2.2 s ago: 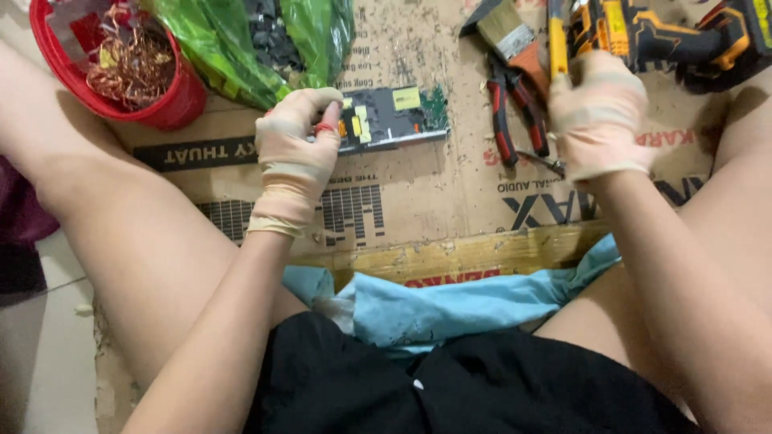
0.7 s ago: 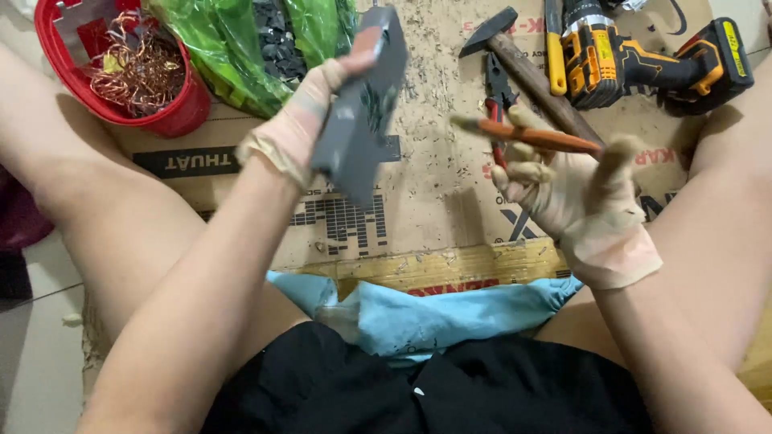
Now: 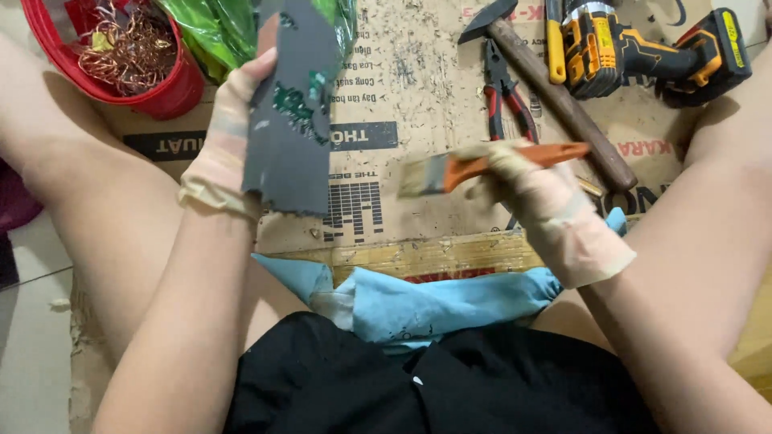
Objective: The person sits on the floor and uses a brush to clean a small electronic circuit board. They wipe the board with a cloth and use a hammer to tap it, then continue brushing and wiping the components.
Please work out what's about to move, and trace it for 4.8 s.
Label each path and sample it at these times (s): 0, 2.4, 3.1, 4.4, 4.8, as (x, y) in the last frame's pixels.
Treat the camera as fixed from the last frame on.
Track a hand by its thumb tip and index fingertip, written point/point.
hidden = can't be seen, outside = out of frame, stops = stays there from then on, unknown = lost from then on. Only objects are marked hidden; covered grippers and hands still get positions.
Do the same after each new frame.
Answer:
green circuit board with gray casing: (293, 108) (191, 131) (211, 133) (158, 153) (165, 149)
orange-handled paintbrush: (482, 165) (353, 197) (367, 135) (357, 132) (262, 143)
left hand: (271, 57)/(289, 61) (152, 84)/(168, 84) (169, 92)/(169, 94) (83, 113)/(108, 100) (92, 118)/(118, 106)
right hand: (486, 154)/(467, 155) (349, 196)/(359, 195) (340, 144)/(349, 138) (343, 115)/(371, 137) (261, 121)/(285, 127)

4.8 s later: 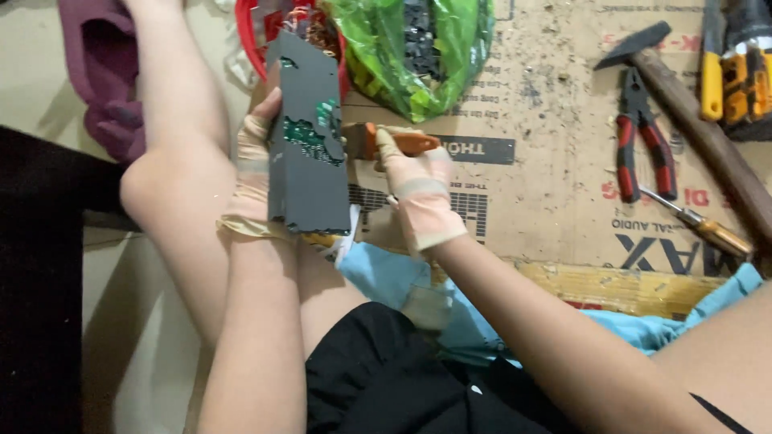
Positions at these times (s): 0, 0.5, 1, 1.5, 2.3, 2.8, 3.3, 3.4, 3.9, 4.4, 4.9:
green circuit board with gray casing: (309, 135) (305, 134) (336, 134) (376, 128) (432, 146) (440, 168) (437, 169) stops
orange-handled paintbrush: (384, 141) (465, 141) (545, 131) (575, 123) (569, 170) (639, 173) (651, 131) (657, 108) (650, 95) outside (576, 10)
left hand: (266, 103)/(283, 95) (270, 96)/(287, 93) (311, 95)/(324, 94) (371, 95)/(379, 97) (446, 177)/(418, 130) (442, 194)/(431, 156) stops
right hand: (388, 121)/(406, 129) (510, 131)/(501, 144) (511, 115)/(535, 126) (559, 126)/(572, 124) (566, 171)/(558, 172) (634, 193)/(627, 178) (673, 110)/(683, 111) (646, 96)/(642, 107) (653, 83)/(657, 96) outside (585, 6)/outside

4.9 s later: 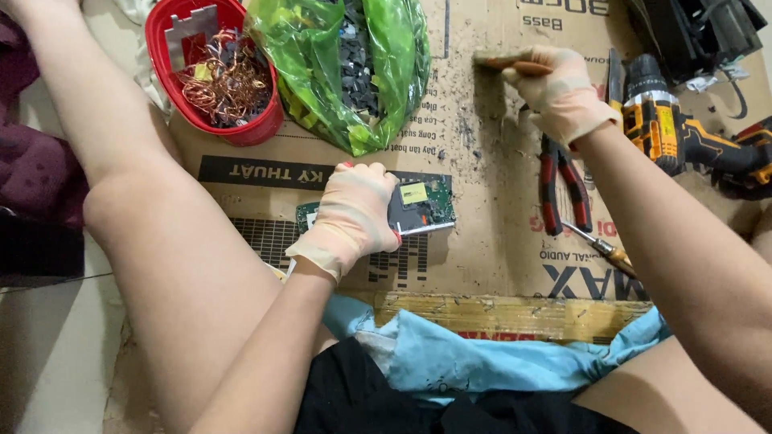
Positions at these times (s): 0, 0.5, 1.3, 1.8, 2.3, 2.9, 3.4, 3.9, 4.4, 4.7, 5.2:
orange-handled paintbrush: (509, 64) (499, 57) (535, 102) (550, 99) (550, 102) (492, 118) (502, 100) (481, 122) (489, 81) (505, 72) (520, 68)
right hand: (517, 61)/(515, 56) (509, 55)/(503, 54) (524, 98)/(528, 100) (545, 93)/(543, 102) (542, 92)/(541, 105) (485, 100)/(487, 113) (494, 86)/(494, 102) (482, 116)/(485, 116) (483, 88)/(475, 85) (497, 85)/(492, 80) (508, 72)/(516, 62)

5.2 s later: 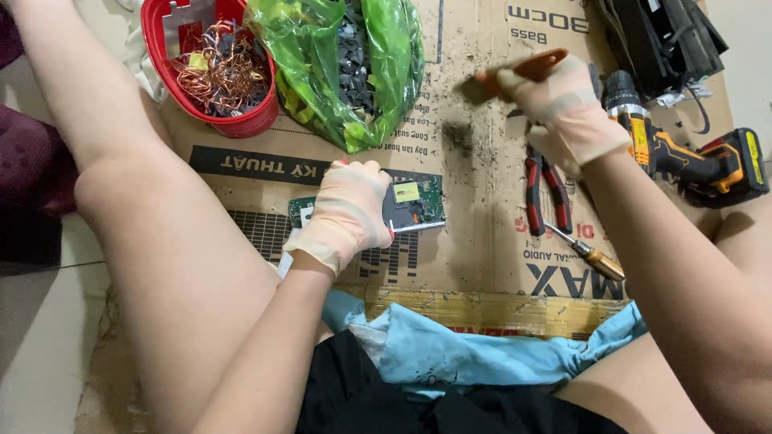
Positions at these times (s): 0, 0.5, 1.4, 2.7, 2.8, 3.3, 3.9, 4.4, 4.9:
orange-handled paintbrush: (509, 77) (489, 21) (475, 81) (519, 92) (513, 103) (546, 151) (518, 197) stops
right hand: (498, 80)/(505, 71) (483, 34)/(484, 30) (481, 98)/(462, 85) (499, 93)/(506, 106) (506, 101)/(510, 113) (527, 141)/(560, 127) (435, 112)/(465, 133) (453, 141)/(464, 147) (379, 37)/(380, 65)

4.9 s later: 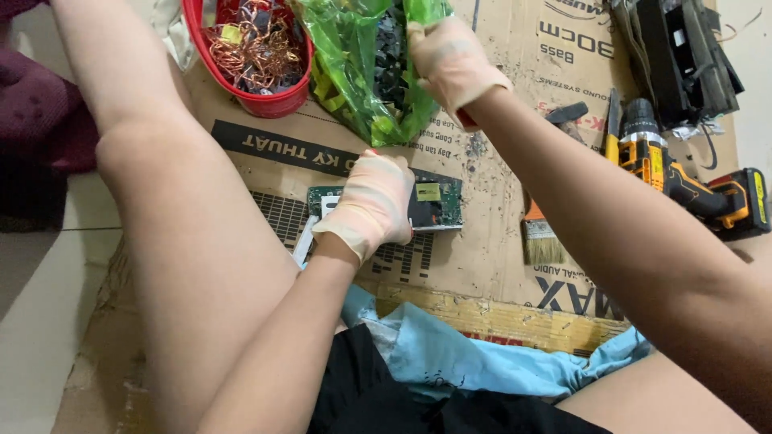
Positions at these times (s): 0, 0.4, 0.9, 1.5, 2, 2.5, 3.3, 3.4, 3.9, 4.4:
green plastic bag of scraps: (376, 60) (374, 58) (382, 54) (396, 72) stops
left hand: (396, 218)/(391, 191) (395, 215)/(392, 189) (395, 214)/(392, 191) (396, 215)/(389, 192) (407, 231)/(398, 187) (404, 224)/(394, 190) (398, 217)/(391, 194) (402, 223)/(394, 194) (410, 234)/(398, 190) (404, 226)/(396, 190)
right hand: (417, 34)/(414, 63) (419, 21)/(425, 43) (443, 36)/(455, 50) (482, 90)/(503, 107) (468, 136)/(482, 134) (478, 115)/(490, 124) (495, 101)/(507, 117) (484, 119)/(500, 142) (482, 149)/(486, 151) (480, 119)/(484, 131)

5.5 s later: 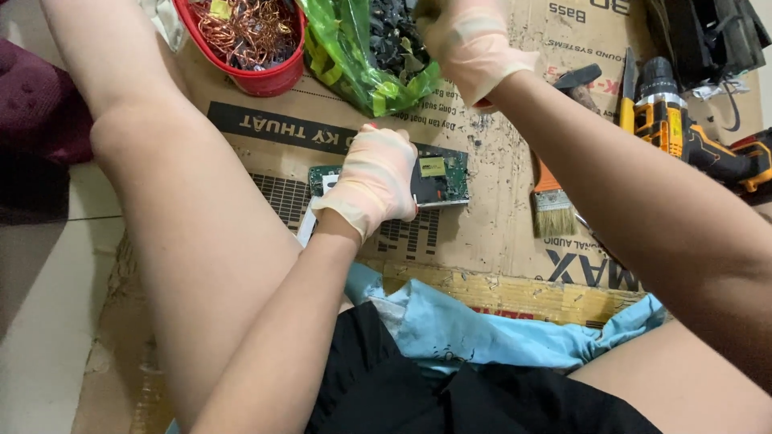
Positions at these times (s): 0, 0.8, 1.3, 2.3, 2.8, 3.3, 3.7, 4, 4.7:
left hand: (401, 200)/(395, 171) (400, 201)/(392, 173) (413, 213)/(400, 167) (399, 194)/(394, 171) (408, 209)/(401, 167) (399, 203)/(394, 174) (399, 201)/(393, 173) (396, 197)/(392, 173) (409, 212)/(398, 167)
right hand: (429, 13)/(423, 11) (483, 98)/(506, 109) (489, 131)/(496, 125) (503, 52)/(516, 71) (489, 119)/(498, 120) (495, 119)/(491, 111) (470, 47)/(480, 65) (433, 1)/(443, 20) (469, 147)/(489, 150)

